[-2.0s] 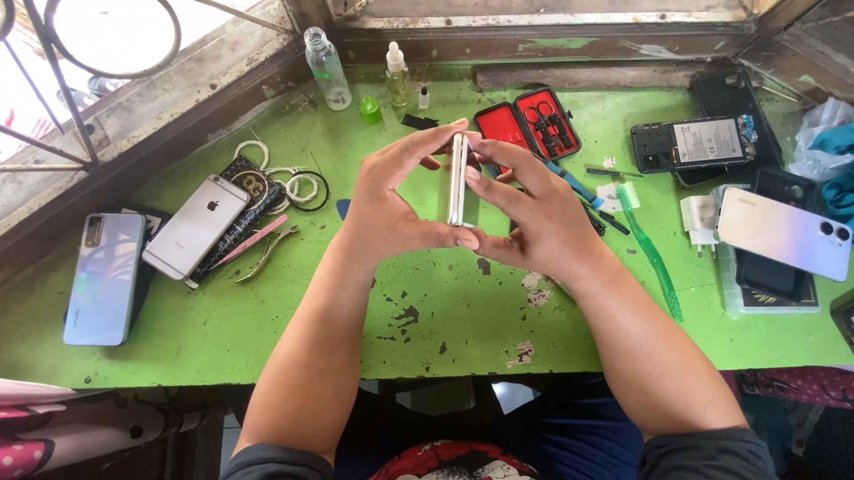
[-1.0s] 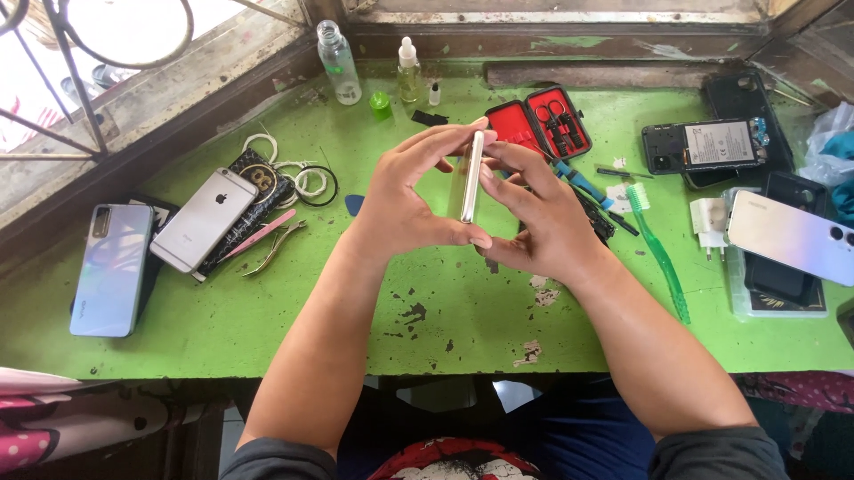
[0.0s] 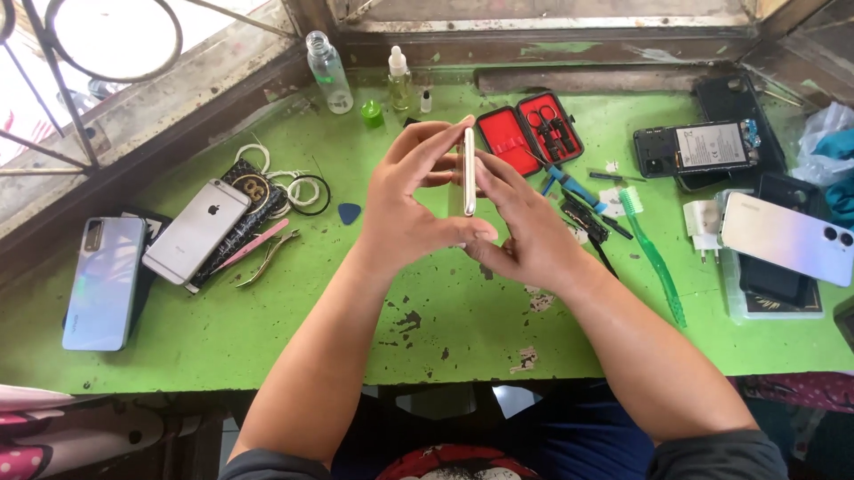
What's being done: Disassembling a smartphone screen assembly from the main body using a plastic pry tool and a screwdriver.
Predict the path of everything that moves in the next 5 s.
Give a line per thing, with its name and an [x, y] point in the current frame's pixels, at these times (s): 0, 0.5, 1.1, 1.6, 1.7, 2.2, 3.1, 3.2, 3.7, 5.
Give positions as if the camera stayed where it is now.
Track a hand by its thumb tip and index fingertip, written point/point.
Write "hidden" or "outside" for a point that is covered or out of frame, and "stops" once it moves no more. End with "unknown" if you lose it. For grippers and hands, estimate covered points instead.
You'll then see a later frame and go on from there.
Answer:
white smartphone: [468, 173] [464, 172] [464, 192] [467, 188] [469, 186] [467, 184] [465, 177] [465, 172] [455, 161] [488, 184]
left hand: [493, 247]/[466, 123] [488, 246]/[462, 120] [470, 236]/[461, 121] [477, 235]/[456, 118] [475, 236]/[458, 121] [466, 224]/[462, 125] [451, 154]/[465, 120] [438, 154]/[456, 125] [368, 130]/[383, 97] [466, 189]/[449, 172]
right hand: [462, 230]/[465, 154] [459, 236]/[467, 164] [466, 246]/[470, 167] [464, 240]/[467, 166] [469, 234]/[473, 169] [477, 230]/[464, 164] [453, 210]/[456, 164] [455, 207]/[454, 158] [510, 196]/[494, 185] [509, 190]/[523, 183]

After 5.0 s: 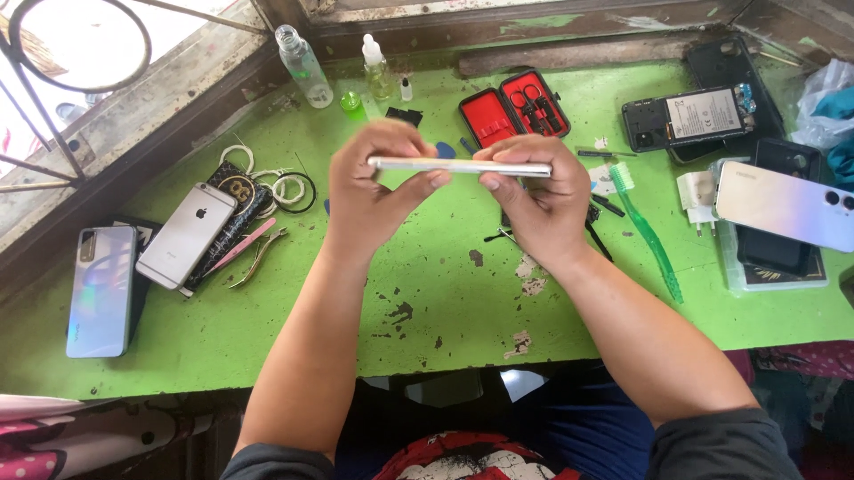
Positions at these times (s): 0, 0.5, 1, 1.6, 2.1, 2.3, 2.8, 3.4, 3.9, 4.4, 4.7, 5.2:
white smartphone: [460, 167] [456, 175] [458, 174] [461, 171] [462, 185] [461, 184] [450, 177] [461, 172] [463, 176] [460, 178] [456, 160] [451, 162]
left hand: [439, 173]/[419, 157] [457, 179]/[451, 167] [456, 176]/[448, 166] [439, 178]/[450, 145] [447, 185]/[463, 171] [446, 182]/[461, 169] [419, 170]/[441, 159] [458, 173]/[437, 157] [464, 178]/[439, 168] [464, 180]/[435, 170] [447, 162]/[417, 151] [458, 166]/[445, 156]
right hand: [484, 172]/[496, 163] [487, 176]/[496, 171] [486, 176]/[495, 169] [480, 182]/[476, 163] [468, 190]/[462, 173] [466, 188]/[461, 175] [464, 190]/[459, 165] [475, 174]/[468, 167] [474, 179]/[470, 172] [472, 178]/[469, 173] [471, 177]/[485, 147] [479, 168]/[482, 158]

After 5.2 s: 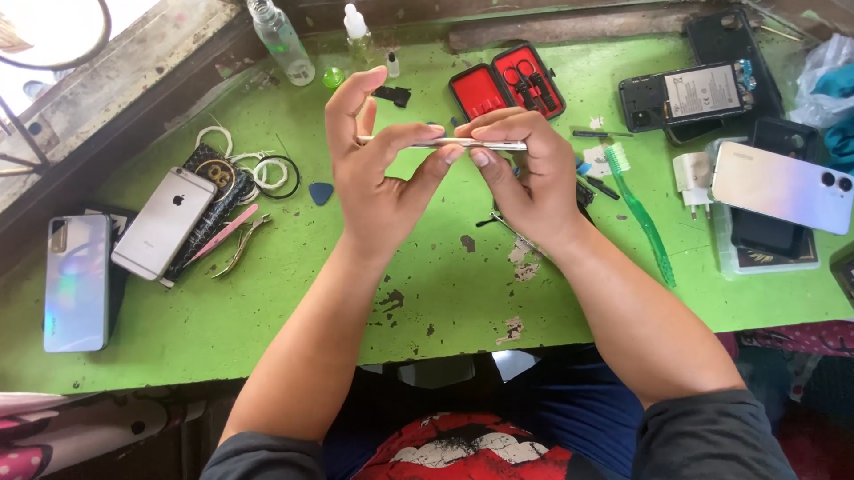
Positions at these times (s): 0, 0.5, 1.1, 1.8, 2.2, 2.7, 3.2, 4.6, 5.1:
white smartphone: [444, 143] [445, 148] [444, 147] [450, 152] [460, 146] [450, 178] [443, 131] [405, 259] [401, 262]
blue plastic pry pick: [436, 132] [436, 132] hidden hidden hidden hidden hidden [429, 132] [440, 275]
left hand: [452, 147]/[438, 136] [455, 153]/[438, 143] [413, 128]/[412, 115] [437, 149]/[433, 136] [423, 141]/[473, 112] [451, 145]/[465, 138] [437, 182]/[416, 95] [408, 289]/[395, 238] [394, 294]/[391, 233]
right hand: [474, 149]/[477, 138] [474, 157]/[481, 145] [468, 145]/[464, 134] [458, 158]/[454, 145] [481, 131]/[470, 123] [487, 133]/[481, 111] [497, 125]/[485, 116] [423, 138]/[429, 137] [451, 268]/[436, 262]

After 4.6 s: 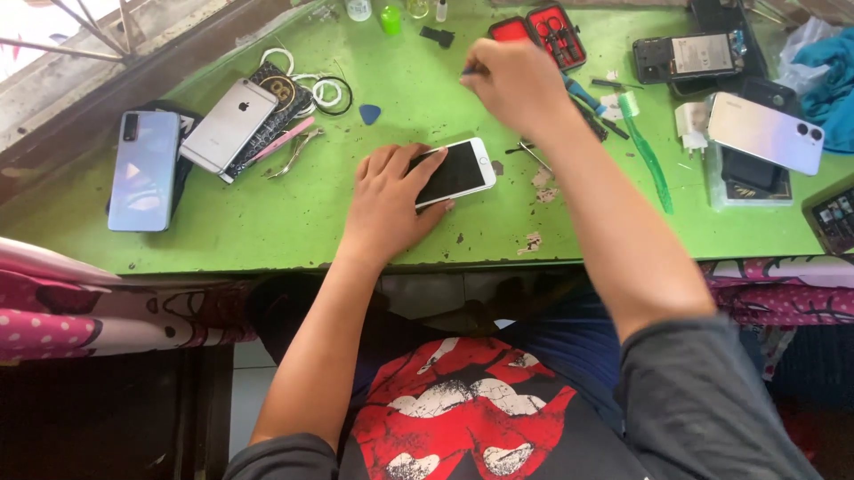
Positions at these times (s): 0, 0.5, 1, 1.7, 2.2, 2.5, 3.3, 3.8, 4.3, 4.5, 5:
white smartphone: [447, 173] [442, 177] [437, 180] [439, 180] [437, 180] [442, 179] [451, 143] [444, 145] stops
blue plastic pry pick: [474, 69] [480, 181] [472, 191] [460, 206] [459, 208] [487, 201] [540, 151] [499, 155] [496, 151] [497, 152] [498, 160]
left hand: [446, 202]/[440, 153] [432, 209]/[438, 148] [414, 218]/[407, 158] [414, 217]/[410, 156] [419, 215]/[408, 156] [452, 214]/[430, 143] [472, 131]/[455, 115] [449, 131]/[435, 117] stops
right hand: [467, 75]/[472, 77] [489, 179]/[477, 173] [470, 199]/[464, 199] [463, 209]/[469, 214] [468, 215]/[461, 212] [501, 200]/[484, 194] [537, 155]/[541, 137] [497, 158]/[502, 161] [495, 151]/[499, 159] [496, 153]/[499, 158] [495, 162]/[500, 165]

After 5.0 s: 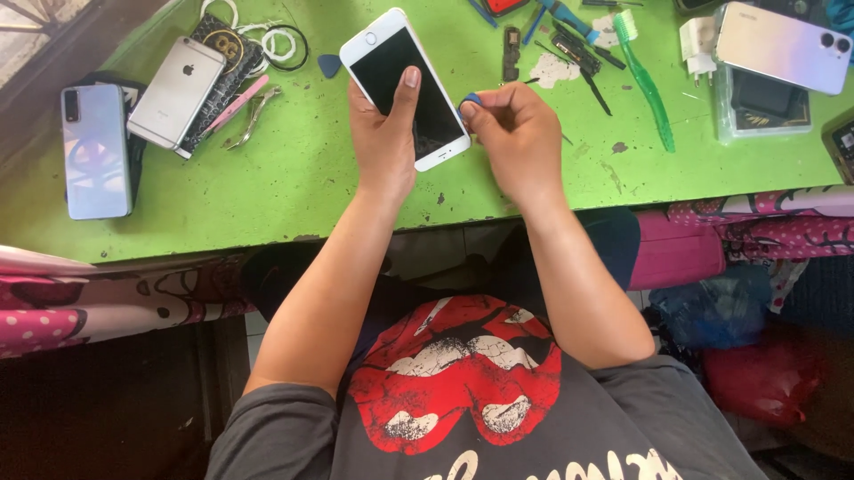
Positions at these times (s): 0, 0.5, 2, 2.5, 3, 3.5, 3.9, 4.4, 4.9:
white smartphone: [404, 89] [407, 90] [423, 97] [420, 98] [422, 95] [441, 77] [445, 73] [437, 86] [435, 103]
blue plastic pry pick: [470, 103] [474, 109] [461, 28] [457, 26] [462, 28] [497, 32] [512, 56] [520, 98] [501, 133]
left hand: [411, 75]/[389, 55] [414, 74]/[394, 54] [439, 83]/[416, 52] [434, 84]/[414, 56] [456, 94]/[373, 41] [479, 85]/[406, 9] [462, 113]/[424, 5] [442, 136]/[454, 38] [431, 153]/[456, 55]
right hand: [467, 105]/[473, 108] [471, 112]/[477, 115] [458, 32]/[465, 42] [452, 28]/[460, 36] [459, 34]/[466, 38] [492, 38]/[496, 46] [513, 59]/[519, 48] [542, 94]/[510, 76] [515, 133]/[486, 107]

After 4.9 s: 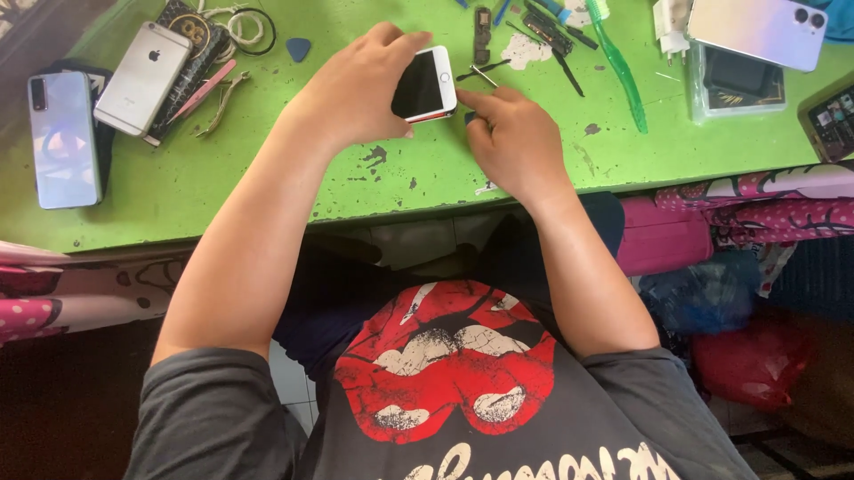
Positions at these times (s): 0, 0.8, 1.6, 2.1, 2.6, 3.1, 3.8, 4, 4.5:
white smartphone: [404, 88] [403, 92] [384, 99] [378, 100] [376, 92] [373, 95] [365, 90] [364, 91] [358, 84]
blue plastic pry pick: [472, 119] [467, 121] [484, 107] [483, 104] [483, 104] [483, 104] [483, 104] [483, 104] hidden
thin metal pry tool: [494, 87] [494, 87] [494, 87] [500, 89] [511, 94] [510, 46] [419, 11] [416, 19] [401, 36]
left hand: [403, 140]/[424, 39] [410, 131]/[426, 39] [354, 96]/[294, 11] [325, 106]/[288, 23] [349, 132]/[304, 35] [349, 140]/[325, 61] [361, 128]/[294, 36] [362, 127]/[298, 38] [360, 125]/[303, 42]
right hand: [485, 118]/[457, 92] [480, 123]/[450, 101] [485, 105]/[481, 87] [502, 97]/[504, 80] [578, 70]/[583, 69] [521, 64]/[527, 79] [393, 29]/[397, 22] [387, 44]/[395, 34] [377, 56]/[383, 45]

